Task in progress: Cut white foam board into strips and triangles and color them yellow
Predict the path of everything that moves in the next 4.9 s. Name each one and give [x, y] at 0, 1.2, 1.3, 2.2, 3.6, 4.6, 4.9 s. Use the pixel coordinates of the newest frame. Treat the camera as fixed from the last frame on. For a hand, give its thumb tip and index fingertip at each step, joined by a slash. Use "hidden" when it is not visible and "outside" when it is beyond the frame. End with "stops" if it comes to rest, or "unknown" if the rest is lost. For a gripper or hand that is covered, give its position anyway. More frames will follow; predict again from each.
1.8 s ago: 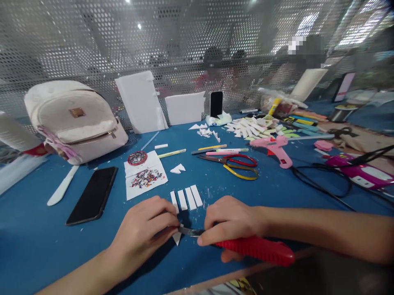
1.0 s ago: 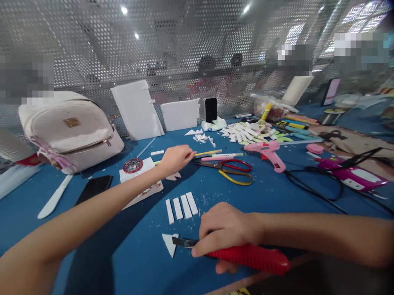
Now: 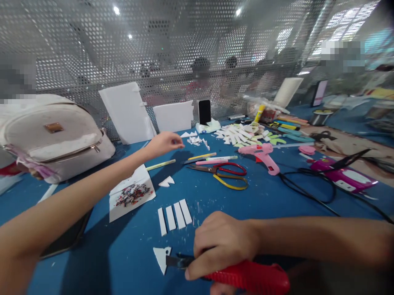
red utility knife: [237, 275] [237, 269] [237, 269] [236, 272] [241, 275] [228, 215] [224, 219]
white foam triangle with hole: [161, 257] [161, 257] [161, 257] [161, 257] [161, 257] [157, 263] [137, 255]
left hand: [184, 146]/[182, 145] [163, 202]/[160, 205] [164, 203]/[161, 205] [163, 193]/[161, 198] [174, 162]/[175, 168] [157, 268]/[158, 264] [139, 254]/[139, 256]
right hand: outside/[188, 276] outside/[185, 276] outside/[185, 275] outside/[185, 277] outside/[187, 281] [219, 192]/[209, 195] [195, 192]/[184, 191]

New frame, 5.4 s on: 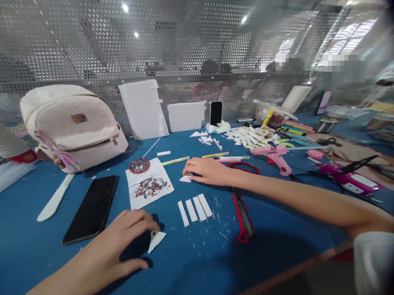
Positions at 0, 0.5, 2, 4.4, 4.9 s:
red utility knife: [241, 213] [241, 213] [243, 213] [192, 146] [192, 146]
white foam triangle with hole: [156, 239] [165, 223] [168, 214] stops
notched foam fish tail piece: [185, 179] [189, 180] [211, 192] stops
yellow marker: [214, 155] [214, 155] [214, 155] [195, 149] [183, 168]
left hand: [151, 258]/[162, 230] [166, 232]/[170, 218] unknown
right hand: [191, 178]/[187, 177] [200, 185]/[193, 179] [247, 210]/[236, 212] [204, 154]/[201, 154] [189, 170]/[185, 170]

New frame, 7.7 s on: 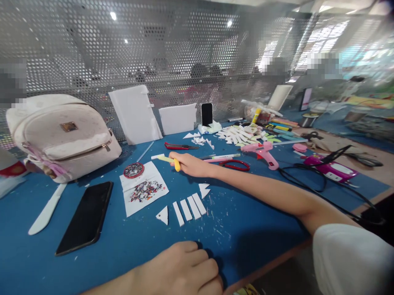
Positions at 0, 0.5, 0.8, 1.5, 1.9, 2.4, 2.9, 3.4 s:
white foam triangle with hole: [163, 216] [163, 216] [163, 216] [163, 216] [164, 216] [165, 217] [165, 215] [179, 206]
notched foam fish tail piece: [204, 190] [204, 190] [204, 190] [204, 190] [205, 191] [207, 201] [211, 201] [207, 199]
yellow marker: [177, 165] [175, 167] [177, 161] [179, 161] [218, 186] [220, 195] [226, 197] [220, 194]
pale yellow-green highlighter: [166, 159] [166, 163] [169, 159] [167, 175] stops
white foam strip: [178, 213] [178, 213] [178, 213] [178, 213] [178, 213] [178, 213] [178, 213] [184, 208]
left hand: [225, 288]/[216, 286] [225, 287]/[216, 285] [227, 287]/[216, 286] [223, 277]/[216, 274] [191, 233]/[199, 216] [168, 226]/[170, 212] [165, 225]/[167, 209] [177, 212]/[182, 204]
right hand: [173, 166]/[175, 165] [174, 167]/[172, 168] [178, 161]/[172, 160] [175, 164]/[178, 163] [212, 199]/[208, 191] [215, 205]/[213, 201] [218, 201]/[215, 201] [214, 197]/[213, 198]

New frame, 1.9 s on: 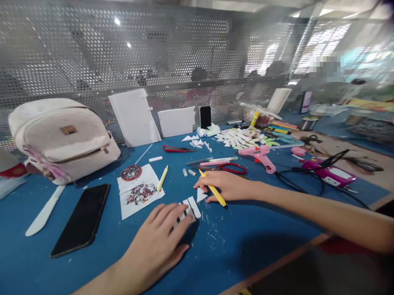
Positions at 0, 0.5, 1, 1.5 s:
white foam triangle with hole: [158, 220] [160, 220] [160, 219] [174, 210]
notched foam fish tail piece: [201, 195] [202, 205] [206, 205] [202, 203]
yellow marker: [213, 189] [215, 199] [221, 201] [215, 198]
white foam strip: [173, 217] [173, 217] [173, 217] [179, 211]
left hand: [184, 237]/[193, 220] [163, 230]/[165, 216] [160, 229]/[162, 212] [172, 215]/[177, 207]
right hand: [206, 203]/[203, 194] [210, 209]/[207, 205] [213, 205]/[210, 205] [209, 201]/[207, 202]

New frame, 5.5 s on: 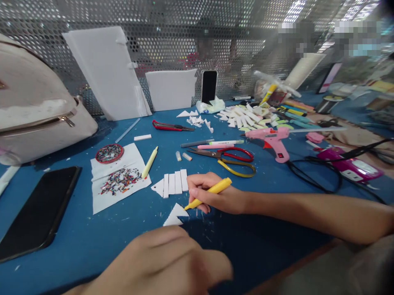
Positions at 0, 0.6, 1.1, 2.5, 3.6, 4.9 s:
notched foam fish tail piece: [176, 216] [180, 209] stops
left hand: [218, 283]/[211, 269] [169, 240]/[181, 221] [166, 237]/[182, 222] [159, 238]/[182, 222] stops

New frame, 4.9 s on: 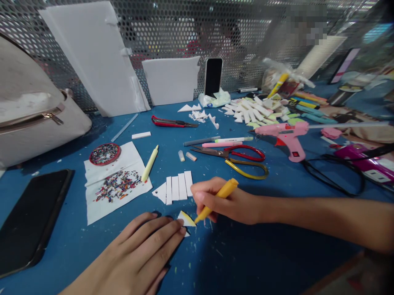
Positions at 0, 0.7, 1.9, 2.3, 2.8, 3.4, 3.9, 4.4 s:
right hand: [193, 199]/[204, 215] [189, 207]/[202, 215] [190, 201]/[197, 213] [194, 201]/[202, 219] [193, 202]/[201, 220] [192, 203]/[199, 216] [193, 200]/[200, 215] [194, 196]/[202, 215]

